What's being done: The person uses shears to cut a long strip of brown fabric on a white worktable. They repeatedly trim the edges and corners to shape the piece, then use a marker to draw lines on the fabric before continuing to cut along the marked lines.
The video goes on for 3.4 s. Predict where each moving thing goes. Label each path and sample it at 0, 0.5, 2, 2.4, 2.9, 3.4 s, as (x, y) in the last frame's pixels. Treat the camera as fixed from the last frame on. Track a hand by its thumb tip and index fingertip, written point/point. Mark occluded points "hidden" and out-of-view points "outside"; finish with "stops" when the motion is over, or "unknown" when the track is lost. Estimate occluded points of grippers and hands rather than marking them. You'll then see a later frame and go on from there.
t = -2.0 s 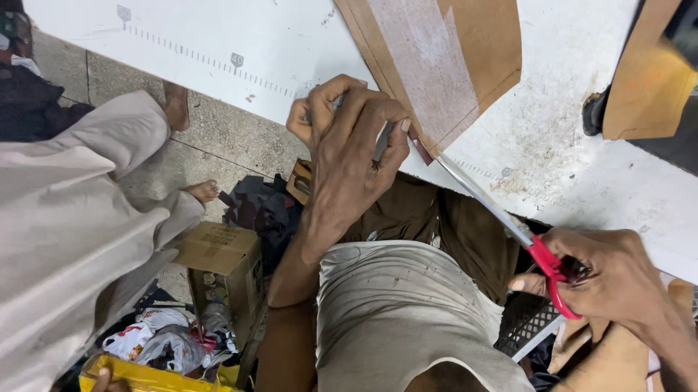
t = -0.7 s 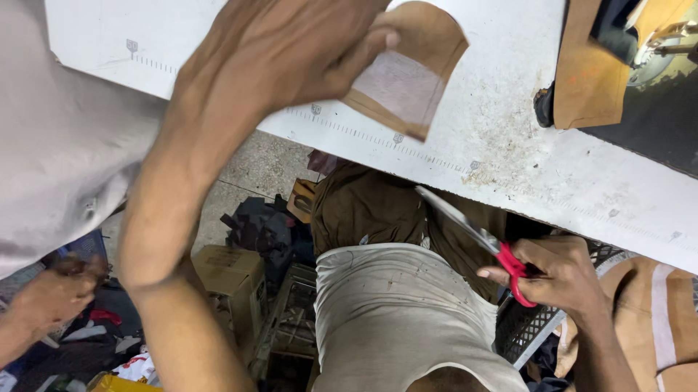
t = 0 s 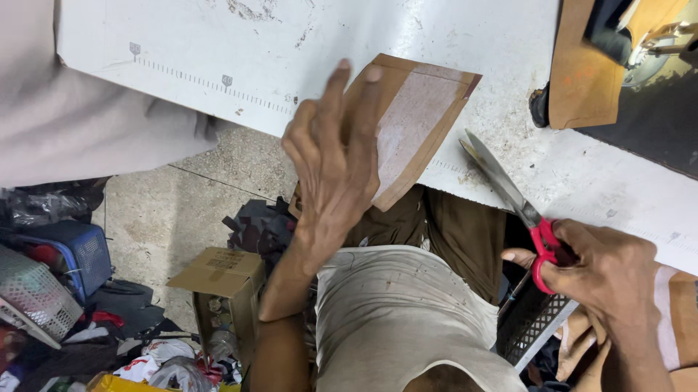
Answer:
red-handled shears: (528, 216) (567, 150) (549, 138) (553, 138) (561, 142) (456, 205)
long brown fabric strip with white band: (404, 125) (408, 126) (360, 119) (369, 134) (367, 144) (359, 123)
left hand: (369, 124)/(372, 92) (404, 119)/(424, 95) (401, 89)/(437, 28) (424, 69)/(439, 63) (436, 58)/(430, 60) (414, 26)/(419, 25)
right hand: (517, 253)/(558, 229) (594, 194)/(612, 152) (594, 172)/(593, 147) (581, 189)/(610, 137) (609, 175)/(608, 165) (493, 257)/(455, 260)

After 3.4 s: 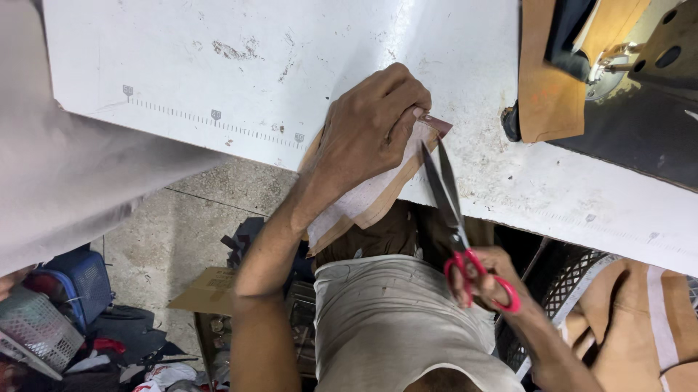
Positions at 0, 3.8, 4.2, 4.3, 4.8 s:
red-handled shears: (458, 236) outside stops
long brown fabric strip with white band: (376, 183) (340, 65) (331, 54) stops
dark glue can with green lid: hidden hidden (531, 13) (501, 3) outside
left hand: (417, 107)/(421, 108) (475, 205)/(469, 139) (495, 80)/outside (485, 61)/outside (480, 52)/outside
right hand: (494, 283)/(461, 284) outside (518, 77)/(540, 64) (505, 59)/(518, 52) outside

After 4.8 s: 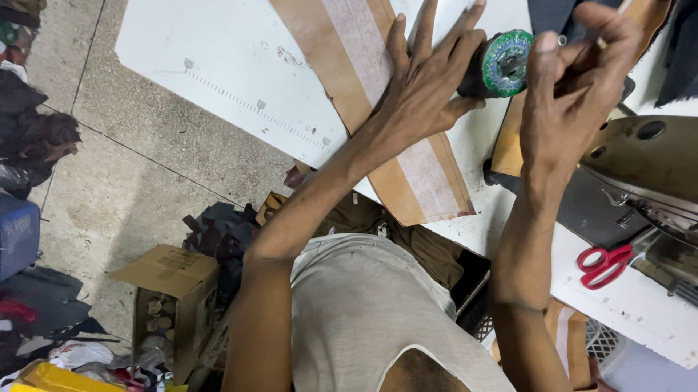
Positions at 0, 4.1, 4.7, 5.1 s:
long brown fabric strip with white band: (365, 76) hidden (385, 119) (393, 117)
dark glue can with green lid: (498, 65) (487, 112) stops
thin silver brush: (540, 50) (511, 149) (501, 212) (468, 220)
right hand: (556, 45)/(569, 37) (562, 135)/(560, 127) (543, 222)/(540, 213) (488, 223)/(485, 220)

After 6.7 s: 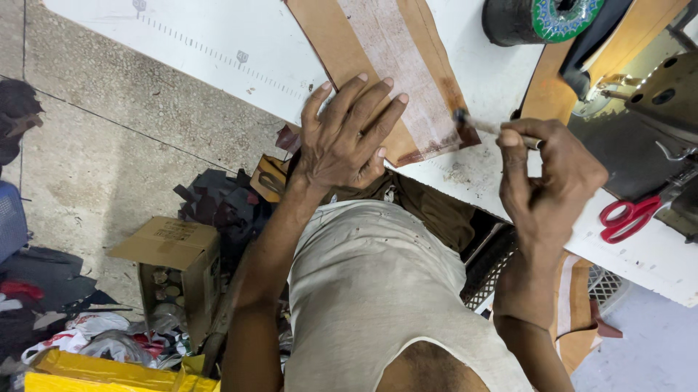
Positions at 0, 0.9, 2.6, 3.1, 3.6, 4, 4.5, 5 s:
long brown fabric strip with white band: (387, 54) (389, 45) (409, 51) (416, 46) (417, 57) (417, 54) (413, 64) (360, 43)
thin silver brush: (497, 131) (472, 47) hidden hidden hidden hidden (618, 80) (680, 82)
left hand: (384, 143)/(401, 96) (399, 133)/(408, 121) (364, 26)/outside (377, 30)/outside (376, 32)/outside (372, 30)/outside (387, 108)/(413, 76) (381, 112)/(380, 89)
right hand: (504, 119)/(508, 125) (483, 52)/(491, 54) unknown

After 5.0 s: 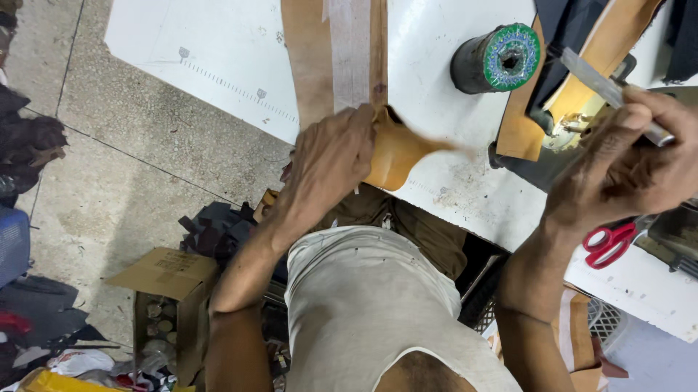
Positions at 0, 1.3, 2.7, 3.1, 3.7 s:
long brown fabric strip with white band: (349, 76) (373, 88) hidden hidden (345, 68)
thin silver brush: (611, 95) (604, 209) (449, 119) (448, 128) (524, 59)
left hand: (368, 134)/(368, 116) (311, 3)/(288, 11) unknown
right hand: (637, 107)/(637, 94) (645, 241)/(633, 227) (460, 121)/(457, 126) (466, 130)/(468, 134) (460, 179)/(535, 117)

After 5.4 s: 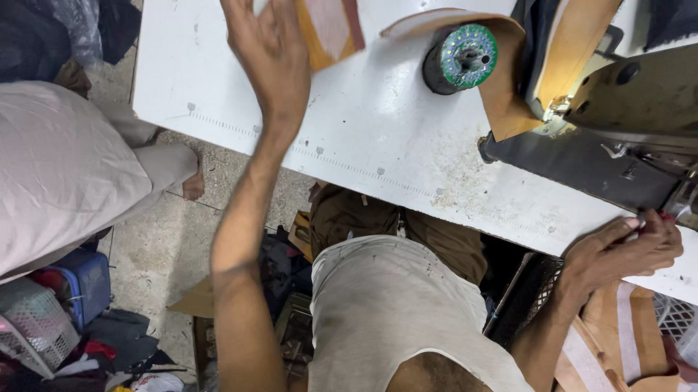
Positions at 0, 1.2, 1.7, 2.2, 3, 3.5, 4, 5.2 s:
red-handled shears: (661, 221) (660, 230) (658, 229) (662, 229) (577, 247) (416, 182) (406, 163) (384, 206)
brown fabric strip with maroon trim: (329, 30) hidden hidden (326, 82) (301, 79) (296, 83) (296, 85) (305, 108)
right hand: (638, 224)/(649, 218) (642, 253)/(658, 250) (643, 253)/(656, 247) (648, 252)/(663, 249) (541, 263)/(547, 273) (427, 216)/(432, 223) (413, 197)/(421, 200) (412, 239)/(408, 249)

